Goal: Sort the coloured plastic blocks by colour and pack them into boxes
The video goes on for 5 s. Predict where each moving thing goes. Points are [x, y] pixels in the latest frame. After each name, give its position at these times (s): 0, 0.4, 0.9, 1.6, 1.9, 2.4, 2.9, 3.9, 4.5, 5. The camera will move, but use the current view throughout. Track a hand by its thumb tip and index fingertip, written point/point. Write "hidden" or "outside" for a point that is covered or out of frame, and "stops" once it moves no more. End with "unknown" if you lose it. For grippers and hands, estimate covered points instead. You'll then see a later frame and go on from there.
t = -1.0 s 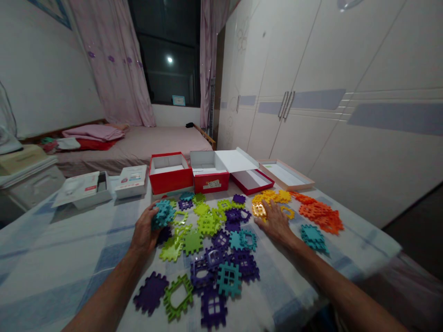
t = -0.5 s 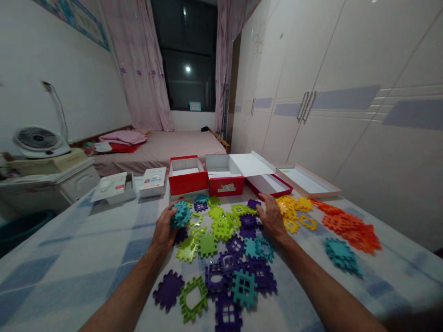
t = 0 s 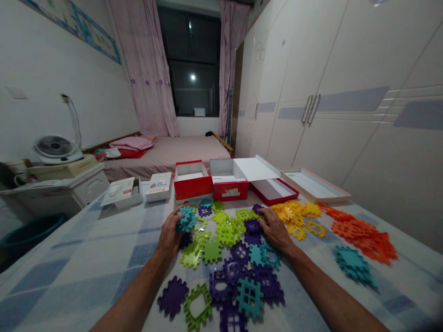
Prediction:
teal frame block: [271, 255] [271, 255] [271, 255] [277, 251] [277, 250] [278, 248] [277, 255] [269, 266] [257, 288] [259, 299]
teal window block: [250, 297] [250, 297] [250, 297] [250, 297] [250, 297] [250, 297] [250, 297] [250, 297] [250, 297] [243, 291]
right hand: [261, 219]/[256, 212] [261, 219]/[256, 214] [268, 240]/[263, 230] [272, 256]/[275, 248] [272, 255]/[276, 247] [272, 255]/[277, 247] [275, 252]/[267, 246] [268, 271]/[266, 274] [254, 297]/[248, 272] [253, 305]/[250, 280]

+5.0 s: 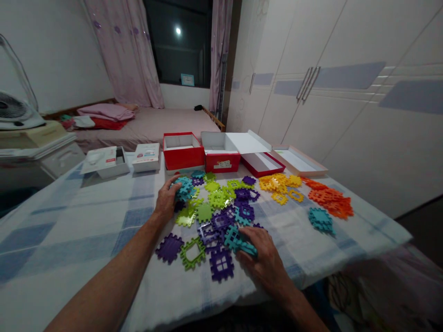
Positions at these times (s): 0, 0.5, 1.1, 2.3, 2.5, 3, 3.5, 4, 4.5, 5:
bunch of teal blocks: [184, 189] [184, 188] [185, 188] [181, 187] [180, 186] [180, 185] [161, 182] [163, 183] [169, 184] [177, 181]
teal frame block: [246, 246] [299, 217] hidden hidden hidden hidden hidden hidden hidden hidden
teal window block: [234, 239] [292, 213] hidden hidden hidden hidden hidden hidden hidden hidden
solid teal block: hidden [242, 217] [242, 217] [242, 217] [242, 217] [244, 217] [242, 184] [192, 173] [192, 168] [185, 177]
teal toothed block: [198, 173] [198, 173] [198, 173] [198, 173] [198, 173] [198, 173] [198, 173] [184, 172] [199, 161] [190, 173]
left hand: [182, 183]/[181, 175] [182, 183]/[181, 176] [182, 183]/[181, 176] [178, 182]/[178, 175] [178, 182]/[178, 175] [177, 181]/[176, 174] [155, 179]/[151, 174] [158, 179]/[155, 175] [170, 179]/[164, 174] [163, 178]/[167, 173]
right hand: [241, 250]/[239, 232] [295, 220]/[301, 207] [287, 212]/[285, 206] [256, 204]/[251, 202] [244, 192]/[243, 185] [243, 219]/[241, 204] [251, 177]/[237, 181] [193, 173]/[191, 171] [194, 165]/[191, 168] [182, 176]/[185, 178]

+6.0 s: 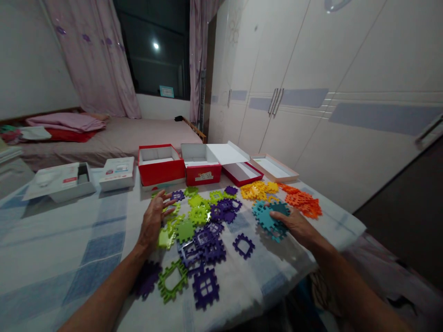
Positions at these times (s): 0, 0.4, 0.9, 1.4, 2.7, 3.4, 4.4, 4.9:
lime green frame block: hidden hidden [227, 197] [227, 197] [222, 196] [211, 203] hidden hidden
left hand: [160, 199]/[165, 191] [161, 199]/[167, 193] [152, 197]/[160, 192] [130, 198]/[141, 198] [140, 196]/[149, 199] stops
right hand: [270, 211]/[269, 213] [280, 216]/[283, 203] [281, 217]/[280, 207] [213, 218]/[216, 197] [225, 193]/[225, 187] [212, 202]/[206, 198] [188, 191]/[190, 188] [186, 188]/[185, 191]

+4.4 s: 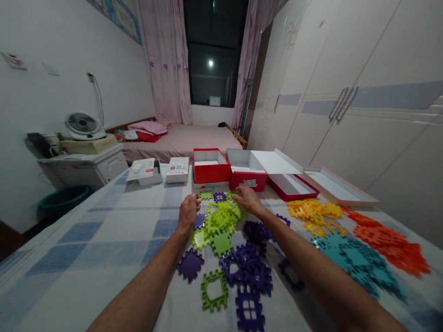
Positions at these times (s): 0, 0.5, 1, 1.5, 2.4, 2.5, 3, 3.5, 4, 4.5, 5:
solid purple block: [199, 220] [199, 220] hidden hidden [204, 206] [224, 196] hidden hidden hidden hidden hidden
purple lattice block: [219, 196] [219, 196] [218, 196] [248, 196] [246, 199] hidden hidden hidden hidden hidden hidden
lime green frame block: hidden hidden hidden hidden hidden [235, 213] [235, 213] [240, 210] [221, 199] [206, 209] [206, 209]
left hand: [195, 193]/[200, 196] [194, 193]/[200, 196] [195, 192]/[201, 196] [192, 192]/[199, 196] [182, 193]/[190, 193] [183, 193]/[190, 194] [184, 193]/[193, 194] [185, 192]/[193, 195] stops
right hand: [233, 196]/[234, 193] [232, 192]/[230, 195] [216, 200]/[218, 193] [250, 187]/[249, 185] [207, 205]/[204, 203] [225, 194]/[223, 191] [240, 207]/[246, 205] [240, 212]/[246, 206] [234, 189]/[236, 191] [261, 196]/[264, 196] [266, 196]/[269, 194]

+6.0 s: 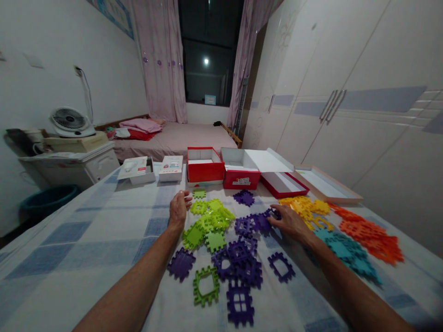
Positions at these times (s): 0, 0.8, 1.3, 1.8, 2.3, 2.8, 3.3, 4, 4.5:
purple window block: [239, 303] [239, 303] [239, 303] [239, 303] [239, 303] [239, 303] [239, 303] [241, 278] hidden
purple frame block: [282, 267] [282, 267] [282, 267] [282, 267] [282, 266] [255, 205] hidden hidden hidden
bunch of purple blocks: [244, 261] [244, 261] [244, 261] [244, 261] [244, 261] [244, 261] [240, 259] [240, 255] [244, 240]
purple toothed block: [263, 221] [250, 199] [250, 199] hidden hidden hidden hidden hidden hidden
purple lattice block: [244, 226] [244, 226] [247, 224] [251, 207] hidden hidden hidden hidden hidden
right hand: [270, 218]/[270, 207] [251, 199]/[257, 193] [248, 229]/[251, 220] [259, 207]/[258, 200] [289, 279]/[279, 261] [252, 211]/[255, 195] [242, 290]/[236, 236] [243, 299]/[235, 244] [256, 249]/[239, 231]

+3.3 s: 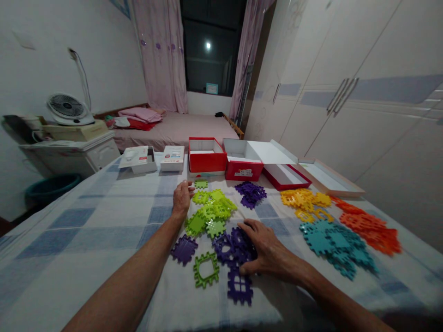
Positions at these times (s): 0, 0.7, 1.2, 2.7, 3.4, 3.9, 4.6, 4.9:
solid purple block: [184, 249] [184, 249] [184, 249] [184, 249] [179, 264] [246, 187] hidden hidden
green frame block: [206, 269] [206, 269] [206, 269] [206, 269] [206, 269] [206, 269] [209, 269] [211, 226]
purple window block: [239, 285] [242, 264] hidden hidden hidden hidden hidden hidden
purple oval-hole block: [225, 248] [225, 248] [225, 248] [226, 233] hidden hidden hidden hidden
bunch of purple blocks: [242, 247] [242, 243] [245, 229] [251, 194] stops
right hand: [243, 275]/[238, 226] [244, 283]/[236, 233] [257, 237]/[241, 220] [231, 231]/[231, 229] [181, 260]/[181, 254] [245, 185]/[244, 181] [212, 292]/[209, 263] [208, 227]/[212, 198]

